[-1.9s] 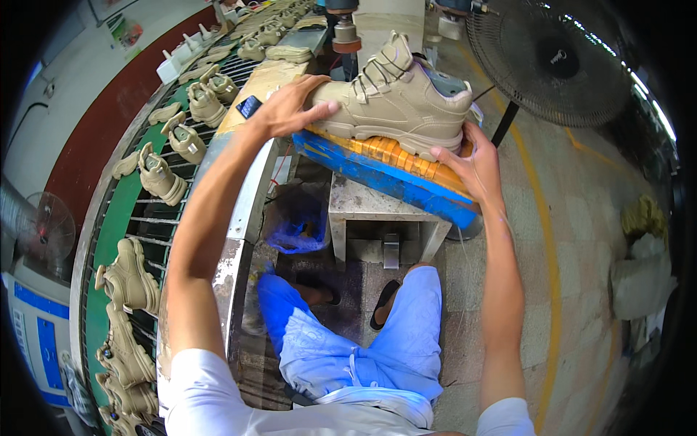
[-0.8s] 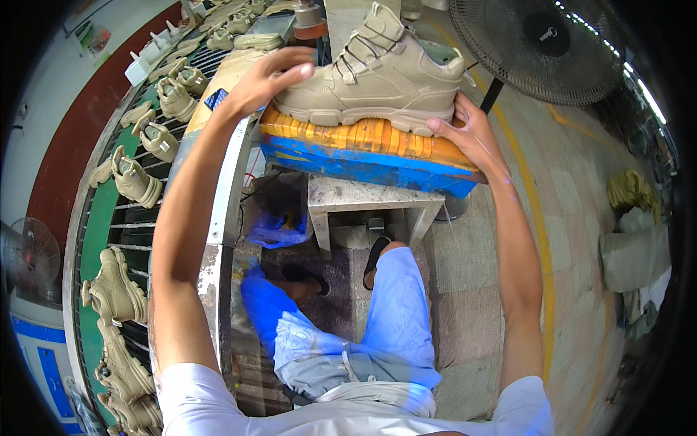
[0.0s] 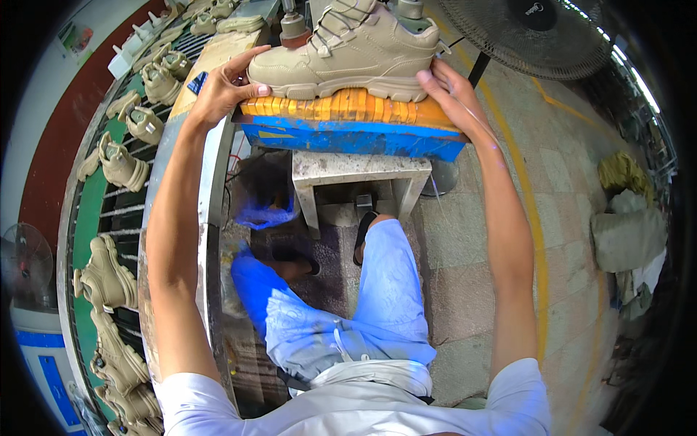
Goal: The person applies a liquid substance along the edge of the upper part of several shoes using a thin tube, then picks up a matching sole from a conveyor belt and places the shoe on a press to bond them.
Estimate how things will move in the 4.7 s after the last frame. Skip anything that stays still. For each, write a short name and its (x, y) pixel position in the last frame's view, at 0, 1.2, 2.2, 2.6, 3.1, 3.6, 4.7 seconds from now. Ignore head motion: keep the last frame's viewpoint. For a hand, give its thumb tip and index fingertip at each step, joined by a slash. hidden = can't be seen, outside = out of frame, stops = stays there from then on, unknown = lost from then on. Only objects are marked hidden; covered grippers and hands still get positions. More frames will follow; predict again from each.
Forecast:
beige shoe upper: (348, 52) (391, 113) (316, 115) (326, 80) (333, 73) (359, 74) (357, 66)
beige rubber sole: (340, 87) (387, 135) (314, 148) (325, 102) (330, 96) (351, 121) (355, 98)
thin blue-tipped applicator with tube: (449, 52) (436, 204) (364, 192) (349, 128) (390, 123) (411, 156) (384, 128)
orange and blue rotating press platform: (351, 122) (367, 155) (322, 169) (338, 138) (344, 132) (351, 143) (353, 133)
left hand: (268, 90)/(268, 51) (439, 222)/(438, 185) (281, 194)/(286, 172) (248, 132)/(235, 116) (292, 142)/(233, 106) (351, 194)/(348, 182) (234, 134)/(241, 123)
right hand: (422, 72)/(427, 56) (430, 187)/(411, 169) (347, 181)/(336, 170) (331, 119)/(322, 111) (381, 114)/(373, 101) (401, 150)/(386, 138) (375, 120)/(364, 106)

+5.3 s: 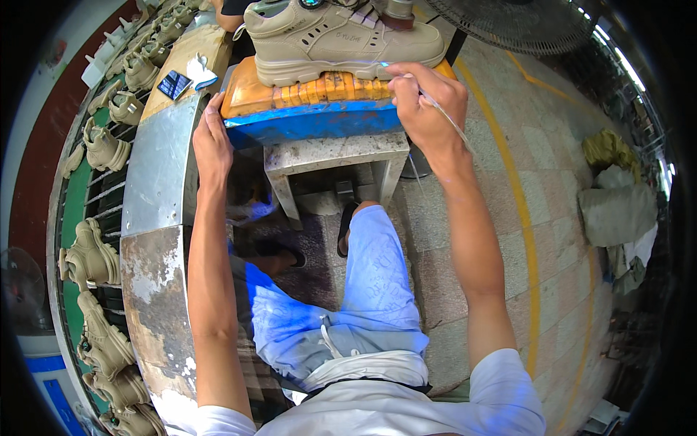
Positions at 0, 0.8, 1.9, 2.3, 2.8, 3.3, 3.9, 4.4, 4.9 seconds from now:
beige shoe upper: (343, 35) (325, 41) (265, 112) (167, 208) (133, 269) (95, 207) (95, 196) stops
beige rubber sole: (343, 68) (313, 74) (293, 49) (310, 68) (312, 65) (311, 61) (308, 94) (124, 112) (61, 237)
thin blue-tipped applicator with tube: (414, 89) (486, 116) hidden hidden hidden hidden (393, 53) stops
orange and blue rotating press platform: (332, 104) (323, 101) (312, 104) (304, 124) (296, 126) (300, 121) (320, 119) (300, 116) (301, 116)
left hand: (209, 105)/(222, 95) (203, 106)/(208, 93) (290, 138)/(304, 136) (193, 216)/(167, 193) (143, 290)/(112, 281) (113, 201)/(90, 201) (209, 120)/(226, 118) (84, 198)/(94, 184) (127, 321)/(118, 320)
right hand: (406, 75)/(393, 67) (480, 112)/(460, 91) (371, 84)/(381, 55) (360, 95)/(375, 53) (366, 90)/(383, 53) (364, 89)/(380, 53) (365, 121)/(369, 58) (369, 105)/(367, 71) (373, 95)/(367, 76)

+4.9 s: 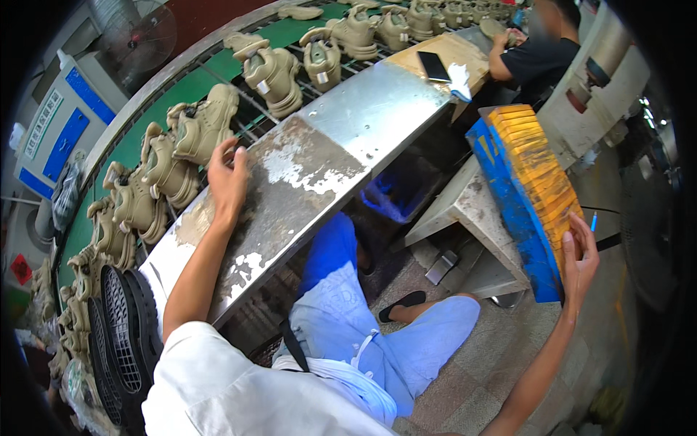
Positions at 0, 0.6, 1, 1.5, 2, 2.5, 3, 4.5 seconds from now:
beige shoe upper: (203, 125) (219, 107) (215, 145) (299, 203) (579, 167) (582, 180) (579, 178) (570, 270)
beige rubber sole: (223, 129) (237, 118) (238, 166) (287, 239) (548, 183) (550, 195) (547, 189) (550, 266)
thin blue-tipped applicator with tube: (594, 223) (595, 222) (557, 237) (391, 207) (609, 240) hidden hidden (546, 344)
orange and blue rotating press platform: (528, 196) (530, 196) (538, 208) (551, 218) (551, 218) (540, 223) (546, 226) (524, 260)
left hand: (241, 147)/(232, 137) (236, 121)/(205, 122) (222, 159)/(200, 153) (210, 179)/(223, 177) (517, 69)/(518, 79) (528, 167)/(540, 121) (509, 139)/(525, 100) (516, 330)/(538, 308)
right hand: (568, 232)/(573, 217) (573, 229)/(573, 215) (521, 251)/(527, 228) (339, 254)/(370, 201) (560, 224)/(590, 213) (564, 231)/(587, 211) (565, 229)/(590, 209) (553, 330)/(554, 304)

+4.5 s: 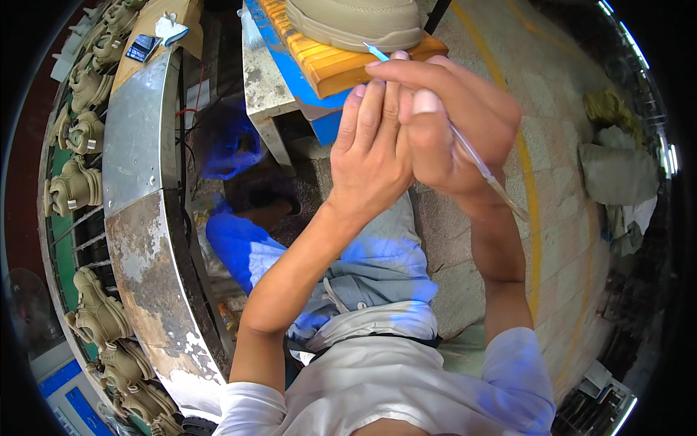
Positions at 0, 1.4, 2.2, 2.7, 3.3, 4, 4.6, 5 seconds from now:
beige shoe upper: (354, 15) outside outside outside outside outside outside outside
beige rubber sole: (351, 39) (267, 14) (289, 12) (310, 3) (312, 6) (300, 26) (279, 27) (298, 15)
thin blue-tipped applicator with tube: (441, 114) (319, 19) (320, 30) (343, 18) (389, 10) (472, 41) (333, 3) outside
orange and blue rotating press platform: (332, 65) (292, 38) (260, 55) (297, 40) (296, 43) (294, 51) (328, 71) (342, 43)
left hand: (413, 127)/(406, 86) (222, 56)/(174, 42) (209, 101)/(208, 85) (178, 66)/(185, 56) (170, 64)/(184, 51) (173, 49)/(183, 43) (256, 125)/(251, 107) outside
right hand: (425, 91)/(393, 65) (307, 7)/(286, 1) (316, 26)/(287, 18) (330, 15)/(313, 4) outside (461, 28)/(447, 16) (279, 49)/(312, 4) (291, 28)/outside

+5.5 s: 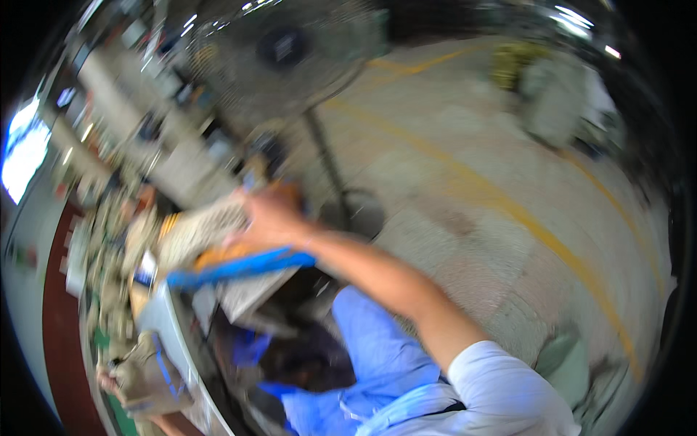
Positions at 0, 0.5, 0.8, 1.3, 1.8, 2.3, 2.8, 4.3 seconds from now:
beige shoe upper: (147, 376) (186, 417) (142, 374) (131, 358) stops
beige rubber sole: (205, 229) (247, 186) (246, 183) (256, 217) (134, 312) (111, 389) stops
beige shoe with sole: outside outside outside outside outside outside outside (213, 204)
thin blue-tipped applicator with tube: hidden hidden hidden (275, 166) (282, 162) (282, 164) (280, 166) (289, 163)
orange and blue rotating press platform: (234, 256) (248, 245) stops
left hand: (114, 355)/(114, 341) (208, 426)/(175, 432) (147, 373)/(130, 382) (167, 315)/(170, 311) (116, 360)/(123, 345) outside outside (166, 211)/(167, 202)
right hand: (233, 238)/(241, 195) (275, 200)/(282, 162) (273, 198)/(282, 159) (286, 221)/(281, 169) (288, 200)/(280, 175) (290, 196)/(281, 183) (285, 196)/(274, 186) (259, 226)/(267, 169)

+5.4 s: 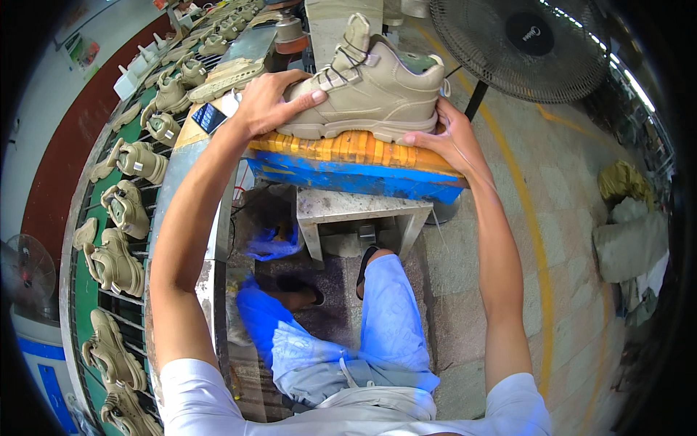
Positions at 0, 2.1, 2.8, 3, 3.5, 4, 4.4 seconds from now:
beige shoe with sole: (365, 98) (398, 172) (363, 186) (343, 182) (319, 139) (329, 122) (340, 115)
thin blue-tipped applicator with tube: hidden (440, 264) (445, 263) (406, 272) (347, 207) (371, 173) (421, 189)
orange and blue rotating press platform: (357, 166) (370, 197) (350, 216) (333, 219) (342, 178) stops
left hand: (320, 95)/(304, 78) (448, 260)/(443, 224) (369, 260)/(385, 233) (329, 255)/(343, 232) (238, 196)/(243, 174) (293, 183)/(233, 145) (280, 155)/(250, 125)
right hand: (404, 140)/(418, 95) (435, 250)/(416, 226) (437, 249)/(405, 229) (401, 254)/(377, 236) (324, 193)/(315, 182) (362, 162)/(353, 150) (413, 179)/(394, 166)

